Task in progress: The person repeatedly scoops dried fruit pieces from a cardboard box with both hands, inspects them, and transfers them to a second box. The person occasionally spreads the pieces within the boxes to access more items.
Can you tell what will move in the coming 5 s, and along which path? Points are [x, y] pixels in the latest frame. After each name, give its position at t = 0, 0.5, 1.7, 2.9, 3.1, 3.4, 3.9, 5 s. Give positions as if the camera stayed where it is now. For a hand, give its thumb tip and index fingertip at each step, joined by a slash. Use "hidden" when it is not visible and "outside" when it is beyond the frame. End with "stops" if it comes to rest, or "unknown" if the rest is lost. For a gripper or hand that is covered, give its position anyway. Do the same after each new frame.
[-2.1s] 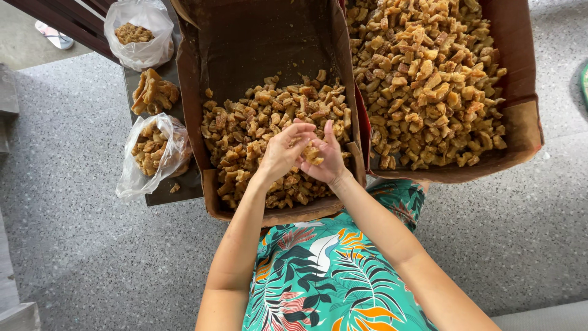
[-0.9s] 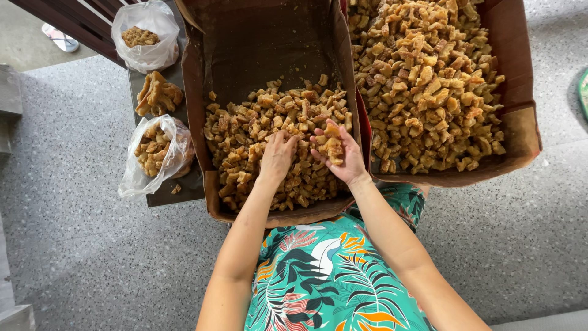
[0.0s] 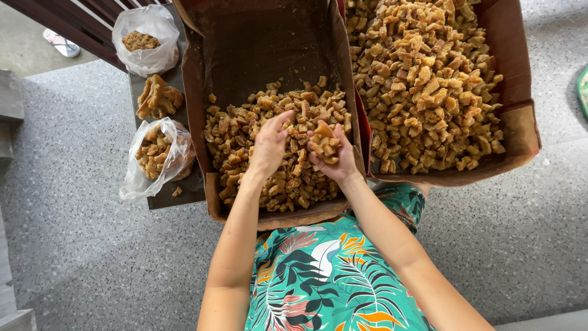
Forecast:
handful of dried fruit pieces: [323, 143] [340, 143] [421, 96] hidden hidden hidden hidden hidden
handful of dried fruit pieces: hidden hidden hidden hidden hidden hidden [299, 142] [310, 150]
left hand: [285, 133]/[294, 114] [300, 142]/[304, 130] [280, 139]/[282, 128] [341, 137]/[346, 115] [337, 143]/[346, 117] [311, 142]/[313, 128] [297, 148]/[293, 152] [293, 143]/[307, 151]
right hand: [340, 123]/[320, 120] [358, 128]/[341, 119] [436, 74]/[428, 69] [337, 170]/[329, 177] [342, 167]/[336, 168] [339, 161]/[333, 158] [313, 136]/[301, 129] [318, 149]/[311, 130]

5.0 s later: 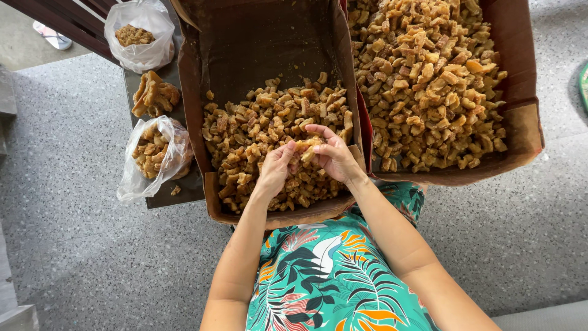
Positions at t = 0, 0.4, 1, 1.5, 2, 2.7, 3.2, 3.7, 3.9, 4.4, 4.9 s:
handful of dried fruit pieces: [308, 148] [321, 152] [312, 160] [314, 161] [316, 162] [314, 160] [317, 152] [335, 149] [321, 146] [338, 143] [306, 151]
left hand: [291, 141]/[306, 149] [260, 129]/[278, 136] [295, 151]/[290, 136] [288, 147]/[291, 155] [289, 158]/[292, 138] [283, 141]/[282, 144] [288, 131]/[293, 125] [288, 148]/[291, 135] [303, 147]/[306, 125] [300, 149]/[307, 138] [291, 146]/[296, 131]
right hand: [316, 147]/[310, 128] [325, 141]/[315, 135] [306, 144]/[302, 152] [297, 159]/[296, 150] [312, 148]/[311, 159] [312, 144]/[302, 140] [335, 127]/[311, 131] [353, 124]/[335, 123] [342, 124]/[319, 124] [357, 126]/[341, 124] [307, 142]/[299, 136]

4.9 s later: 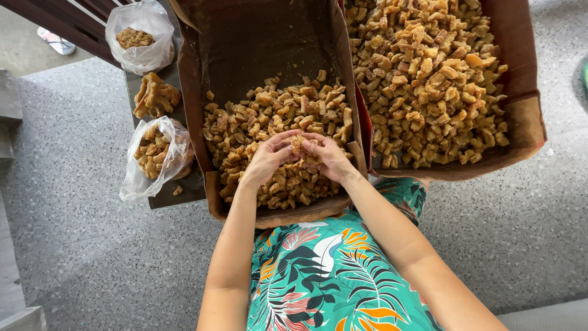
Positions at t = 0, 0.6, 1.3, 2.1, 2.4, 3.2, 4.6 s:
handful of dried fruit pieces: [306, 150] [317, 150] [326, 148] [317, 149] [328, 151] [323, 147] [442, 47]
left hand: [291, 145]/[296, 130] [292, 139]/[299, 135] [284, 145]/[288, 133] [307, 142]/[309, 126] [268, 122]/[267, 109] [284, 136]/[286, 131] [287, 184]/[276, 148]
right hand: [307, 141]/[299, 135] [320, 133]/[308, 136] [340, 131]/[324, 126] [335, 126]/[309, 127] [347, 127]/[321, 129] [349, 126]/[320, 123] [483, 16]/[463, 17]

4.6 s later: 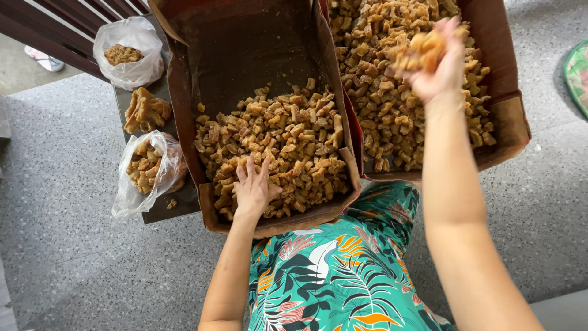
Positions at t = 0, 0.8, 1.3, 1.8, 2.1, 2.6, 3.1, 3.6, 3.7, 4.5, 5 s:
handful of dried fruit pieces: hidden [295, 157] [301, 149] [294, 152] [295, 151] [313, 152] [314, 148] [303, 155] [311, 150] [323, 147] [300, 151]
left hand: [279, 191]/[267, 157] [295, 169]/[294, 139] [303, 162]/[293, 140] [288, 151]/[289, 147] [291, 152]/[282, 147] [274, 179]/[273, 165] [259, 162]/[263, 154] [278, 146]/[276, 136] [267, 149]/[265, 138] [285, 175]/[283, 155] [282, 155]/[284, 146]
right hand: [457, 21]/[438, 22] [307, 126]/[287, 133] [313, 126]/[286, 127] [300, 147]/[289, 141] [301, 142]/[295, 137] [321, 130]/[309, 131] [327, 128]/[309, 125] [316, 132]/[294, 131] [319, 134]/[307, 126] [340, 125]/[319, 124] [317, 125]/[290, 129]

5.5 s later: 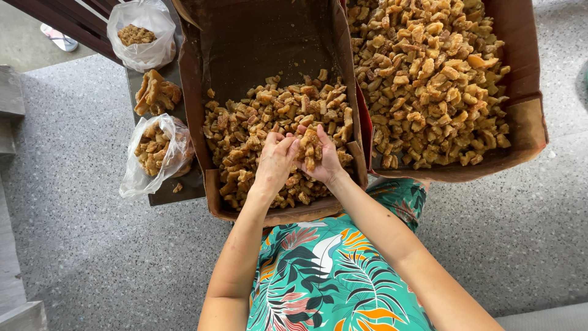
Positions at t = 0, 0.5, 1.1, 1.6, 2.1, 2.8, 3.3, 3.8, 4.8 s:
handful of dried fruit pieces: [310, 147] [311, 147] [310, 145] [388, 102] hidden hidden hidden hidden hidden
handful of dried fruit pieces: hidden hidden hidden hidden hidden [280, 146] [305, 153] [297, 154] [307, 150]
left hand: [298, 142]/[297, 138] [298, 142]/[307, 132] [287, 138]/[294, 122] [239, 146]/[236, 136] [279, 165]/[260, 135] [276, 159]/[275, 137] [286, 153]/[283, 124] [293, 150]/[289, 132] [283, 142]/[283, 127]
right hand: [322, 126]/[300, 128] [324, 124]/[299, 124] [324, 127]/[304, 126] [414, 80]/[396, 86] [442, 55]/[424, 64] [314, 134]/[307, 134] [323, 128]/[297, 127] [301, 137]/[290, 137] [310, 134]/[302, 130]

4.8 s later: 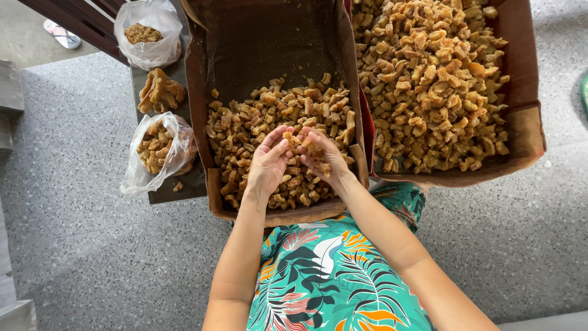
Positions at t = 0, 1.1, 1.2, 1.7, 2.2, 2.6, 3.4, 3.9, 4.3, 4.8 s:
left hand: [284, 141]/[284, 126] [280, 147]/[286, 135] [280, 147]/[286, 135] [280, 139]/[285, 131] [324, 174]/[330, 159] [292, 148]/[292, 137] [305, 150]/[305, 142] [299, 146]/[294, 133] [294, 146]/[291, 130] [302, 152]/[303, 133]
right hand: [312, 133]/[303, 130] [306, 137]/[299, 145] [307, 136]/[300, 147] [320, 131]/[301, 135] [324, 127]/[304, 134] [345, 122]/[311, 119] [321, 128]/[295, 133] [324, 127]/[295, 135] [304, 139]/[293, 138] [323, 129]/[299, 130]

